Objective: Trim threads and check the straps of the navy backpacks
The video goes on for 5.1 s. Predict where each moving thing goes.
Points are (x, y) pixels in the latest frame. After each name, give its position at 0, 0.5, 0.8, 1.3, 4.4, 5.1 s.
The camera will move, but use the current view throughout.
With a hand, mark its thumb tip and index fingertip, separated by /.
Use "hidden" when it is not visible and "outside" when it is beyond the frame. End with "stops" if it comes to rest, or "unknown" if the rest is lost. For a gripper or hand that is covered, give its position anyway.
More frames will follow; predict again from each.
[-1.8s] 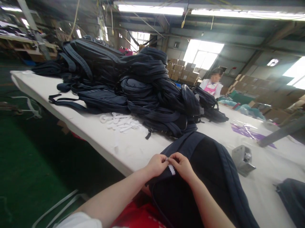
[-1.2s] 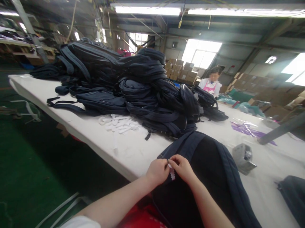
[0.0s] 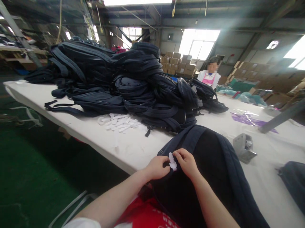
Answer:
navy backpack with black back panel: (204, 174) (201, 174) (198, 172) (204, 159) (195, 157) (206, 159)
white strap tie: (172, 162) (171, 160) (168, 148) (175, 143) stops
left hand: (168, 166)/(172, 166) (168, 163)/(169, 167) (165, 149)/(168, 152) (172, 150)/(176, 142) (160, 147)/(160, 142) (254, 198)/(255, 195)
right hand: (175, 152)/(174, 157) (179, 191)/(177, 182) (185, 210)/(178, 193) (193, 191)/(183, 169) (267, 226)/(268, 221) outside/(289, 196)

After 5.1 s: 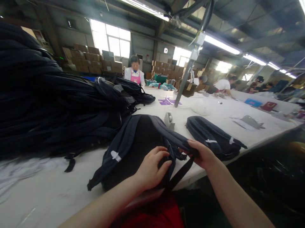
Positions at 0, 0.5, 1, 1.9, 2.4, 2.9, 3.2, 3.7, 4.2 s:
navy backpack with black back panel: (141, 152) (141, 152) (142, 154) (135, 154) (132, 155) (128, 156) (131, 155) stops
left hand: (169, 161)/(171, 157) (176, 157)/(178, 156) (175, 154)/(180, 155) (156, 158)/(163, 154) (161, 165)/(166, 159) (177, 158)/(192, 171) (171, 154)/(179, 156) (162, 150)/(167, 150) (153, 147)/(161, 151)
right hand: (187, 142)/(182, 144) (178, 117)/(174, 116) (176, 112)/(173, 109) (187, 151)/(183, 151) (192, 147)/(186, 141) (177, 140)/(173, 135) (180, 149)/(175, 147) (186, 166)/(179, 165) (168, 183)/(162, 177)

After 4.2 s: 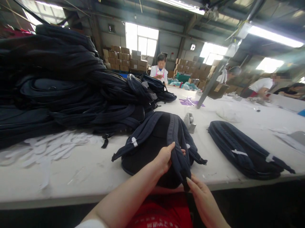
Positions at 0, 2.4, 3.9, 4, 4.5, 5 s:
navy backpack with black back panel: (155, 146) hidden hidden (149, 151) stops
white strap tie: hidden (59, 155) (160, 158) (161, 156) (160, 157) (159, 164)
right hand: (187, 179)/(181, 173) (55, 157)/(59, 160) (158, 160)/(156, 162) (158, 158)/(158, 162) (158, 158)/(159, 162) (155, 166)/(157, 165)

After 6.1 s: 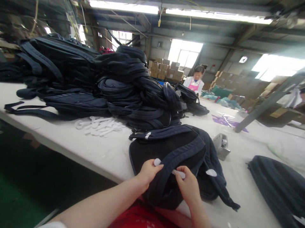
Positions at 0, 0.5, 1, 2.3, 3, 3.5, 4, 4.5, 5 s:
white strap tie: (175, 172) (166, 163) (163, 161) (165, 164) (168, 163) (170, 165) (171, 164) (173, 165) (171, 167)
left hand: (166, 165)/(161, 165) (163, 166)/(163, 160) (154, 164)/(160, 161) (163, 164)/(165, 163) (168, 163)/(170, 163) (170, 165)/(171, 164) (170, 163)/(171, 165) (175, 166)/(172, 168) (173, 170)/(172, 170)
right hand: (177, 171)/(177, 172) (166, 164)/(166, 163) (165, 165)/(165, 163) (168, 162)/(169, 167) (170, 162)/(170, 166) (173, 163)/(171, 166) (172, 165)/(173, 165) (175, 163)/(174, 168) (174, 169)/(173, 168)

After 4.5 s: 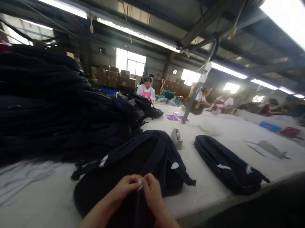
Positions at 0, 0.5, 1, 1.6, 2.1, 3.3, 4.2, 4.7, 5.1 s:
white strap tie: (141, 184) (139, 188) (139, 189) (141, 189) (142, 190) (145, 189) (145, 190) (146, 191) (146, 193)
left hand: (143, 184)/(140, 188) (141, 190)/(140, 190) (140, 190)/(142, 188) (139, 191)/(142, 191) (141, 192)/(144, 192) (143, 195)/(144, 198) (139, 197)/(144, 191) (140, 196)/(145, 192) (130, 185)/(129, 189)
right hand: (143, 179)/(143, 185) (142, 187)/(141, 186) (141, 191)/(139, 192) (144, 190)/(140, 194) (145, 187)/(143, 193) (145, 185)/(147, 194) (148, 184)/(152, 193) (150, 185)/(152, 193) (164, 182)/(165, 190)

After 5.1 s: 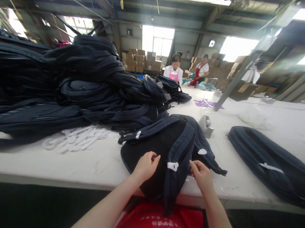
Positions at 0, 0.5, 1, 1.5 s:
left hand: (159, 156)/(158, 159) (168, 163)/(166, 166) (171, 166)/(170, 162) (160, 154)/(159, 150)
right hand: (190, 162)/(190, 169) (181, 168)/(181, 166) (174, 170)/(176, 169) (187, 167)/(186, 168)

